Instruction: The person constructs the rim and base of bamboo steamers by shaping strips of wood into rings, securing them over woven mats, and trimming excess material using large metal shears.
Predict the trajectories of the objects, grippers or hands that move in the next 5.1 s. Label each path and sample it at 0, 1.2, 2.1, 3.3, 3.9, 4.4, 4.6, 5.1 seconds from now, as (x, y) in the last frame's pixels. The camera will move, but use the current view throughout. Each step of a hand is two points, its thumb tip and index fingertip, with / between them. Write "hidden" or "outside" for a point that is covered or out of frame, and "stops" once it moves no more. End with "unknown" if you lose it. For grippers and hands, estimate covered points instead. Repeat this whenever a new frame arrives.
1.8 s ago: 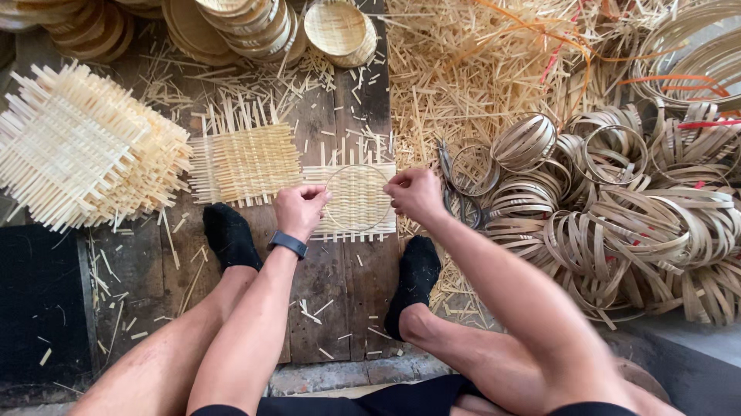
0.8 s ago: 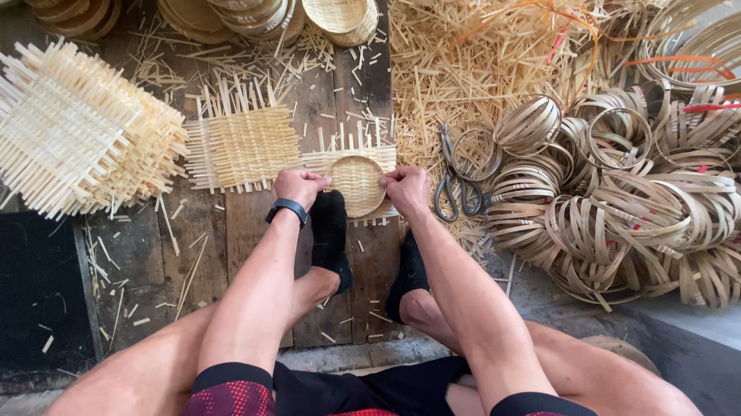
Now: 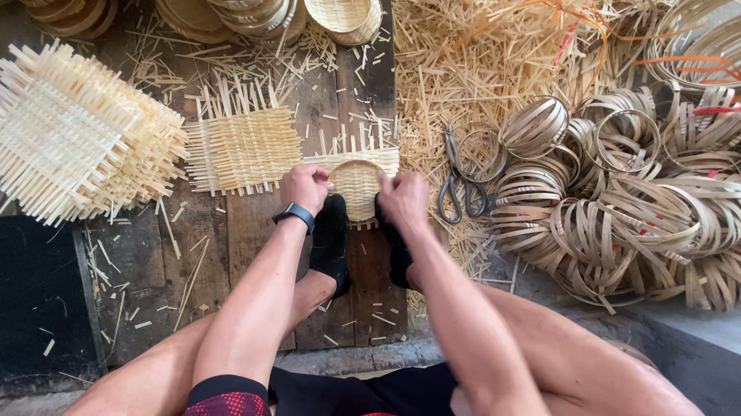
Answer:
thin bamboo ring: (354, 191) (364, 187) (370, 163) (375, 161) (369, 170) stops
woven bamboo mat: (353, 185) (366, 185) (385, 161) (386, 155) (376, 164) stops
large metal shears: (456, 176) (456, 176) (456, 176) (438, 191) (448, 171) (428, 180) (421, 182) (412, 173)
left hand: (331, 182)/(327, 173) (361, 154)/(359, 155) (369, 178)/(372, 170) (378, 173)/(375, 149) (369, 180)/(373, 158) (369, 179)/(368, 156) (370, 178)/(356, 150) (369, 182)/(363, 156)
right hand: (376, 182)/(383, 201) (377, 192)/(377, 203) (495, 183)/(509, 184) (433, 207)/(453, 195) (440, 183)/(452, 190) (416, 195)/(425, 209) (422, 196)/(443, 189) (420, 187)/(441, 177)

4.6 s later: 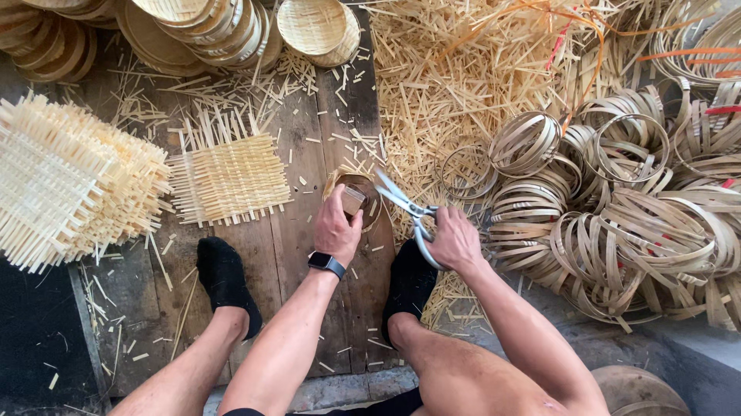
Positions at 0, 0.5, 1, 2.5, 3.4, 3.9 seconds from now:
large metal shears: (415, 213) (407, 201) (405, 199) (412, 201) (407, 196) (403, 195)
left hand: (360, 212)/(343, 185) (360, 214)/(352, 189) stops
right hand: (416, 227)/(440, 217) (416, 215)/(439, 203) (425, 207)/(439, 201) (421, 215)/(444, 196) (414, 209)/(435, 192) (415, 210)/(434, 196)

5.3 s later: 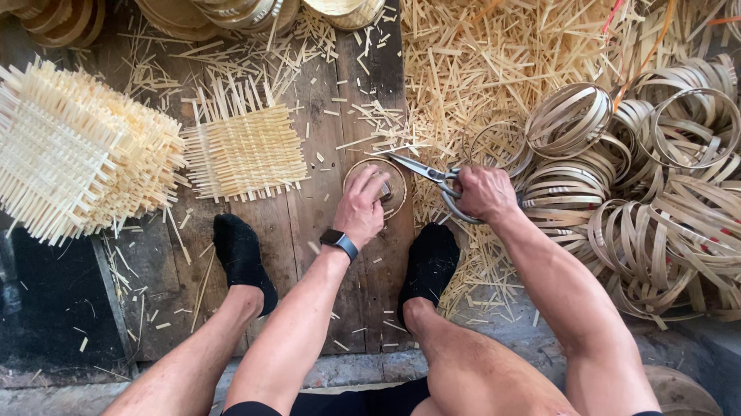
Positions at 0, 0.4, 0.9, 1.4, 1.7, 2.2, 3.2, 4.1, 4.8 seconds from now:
round wooden mold with block handle: (376, 188) (373, 190) (386, 205) (379, 192) (379, 199) (382, 198) (369, 200) (366, 195) hidden
large metal shears: (440, 178) (452, 146) stops
woven bamboo mat: (255, 150) (255, 150) (255, 150) (255, 150) (255, 150) (255, 150) (255, 150) (276, 149) (361, 191)
left hand: (378, 202)/(385, 173) (352, 176)/(341, 165) (367, 188)/(365, 175) (359, 207)/(363, 203) (358, 204)/(359, 199) (351, 166)/(358, 181) (330, 186)/(328, 183) (250, 165)/(245, 169) (335, 199)/(328, 190)
right hand: (453, 189)/(468, 183) (446, 182)/(475, 163) (407, 181)/(406, 177) (401, 200)/(405, 202) (401, 197)/(412, 203) (384, 210)/(395, 187) (392, 191)/(385, 188) (392, 191)/(385, 193) (389, 193)/(395, 186)

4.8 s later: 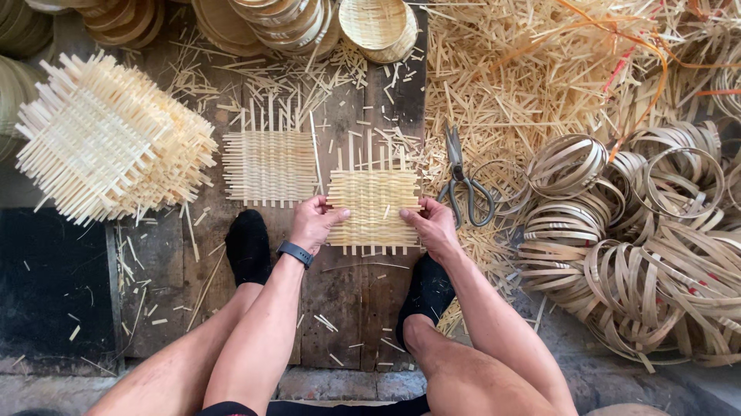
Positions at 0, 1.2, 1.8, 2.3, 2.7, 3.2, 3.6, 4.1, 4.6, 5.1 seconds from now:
thin bamboo ring: hidden hidden (554, 190) (624, 180) (492, 237) (431, 262) (418, 254) (406, 245) (408, 235) (402, 234)
bundle of bamboo rings: (566, 166) (565, 171) (549, 185) (563, 163) stops
left hand: (346, 211)/(339, 203) (332, 192)/(317, 177) (513, 204)/(516, 180) (537, 159)/(526, 148) (482, 196)/(493, 200) (406, 180)/(408, 227) (390, 182)/(397, 215) (399, 199)/(397, 213) (392, 188)/(387, 206) (379, 178)/(368, 197)
right hand: (401, 212)/(406, 205) (596, 186)/(605, 183) (566, 190)/(565, 192) (635, 191)/(632, 192) (507, 211)/(520, 195) (428, 233)/(428, 222) (409, 220)/(414, 213) (431, 203)/(431, 228) (447, 189)/(439, 224) (438, 228)/(426, 227)

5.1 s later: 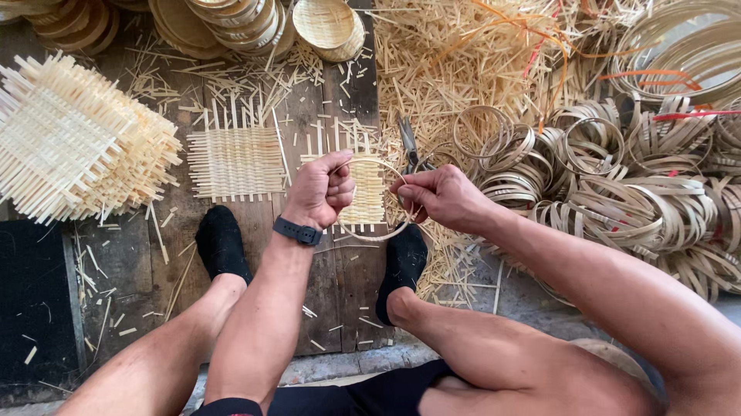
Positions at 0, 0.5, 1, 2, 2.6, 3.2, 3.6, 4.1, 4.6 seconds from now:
woven bamboo mat: (347, 188) (347, 188) (347, 188) (347, 188) (359, 182) (359, 185) (360, 190) (348, 182) (376, 133)
thin bamboo ring: (370, 199) (345, 189) (343, 190) (340, 196) (357, 187) (358, 188) (360, 192) (347, 183) (369, 139)
left hand: (344, 150)/(336, 168) (318, 184)/(314, 178) (315, 185)/(310, 181) (312, 191)/(307, 187) (354, 155)/(354, 150) (358, 152)/(351, 161) (358, 157)/(347, 157) (327, 164)/(325, 167) (370, 156)/(366, 138)
right hand: (402, 187)/(391, 190) (372, 176)/(376, 177) (370, 182)/(374, 179) (368, 184)/(372, 180) (352, 205)/(352, 223) (374, 165)/(382, 172) (373, 153)/(377, 161) (339, 142)/(350, 149) (502, 175)/(504, 164)

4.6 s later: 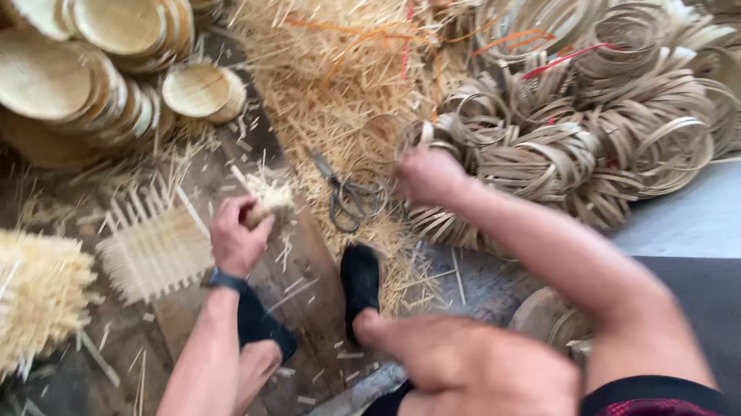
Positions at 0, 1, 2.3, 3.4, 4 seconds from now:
round wooden mold with block handle: (257, 213) (274, 199) (269, 220) (280, 213) (276, 224)
large metal shears: (338, 191) (338, 191) (352, 219) (338, 200) (332, 207)
woven bamboo mat: (266, 200) (278, 192) (270, 214) (282, 210) (275, 220)
thin bamboo ring: (262, 208) (275, 196) (269, 220) (280, 213) (276, 224)
left hand: (270, 224)/(258, 208) (287, 218)/(273, 197) (290, 222)/(259, 211) (286, 227)/(278, 202) (291, 232)/(286, 214)
right hand: (400, 192)/(398, 180) (363, 196)/(367, 186) (348, 235)/(365, 219) (352, 204)/(358, 194) (343, 213)/(360, 196)

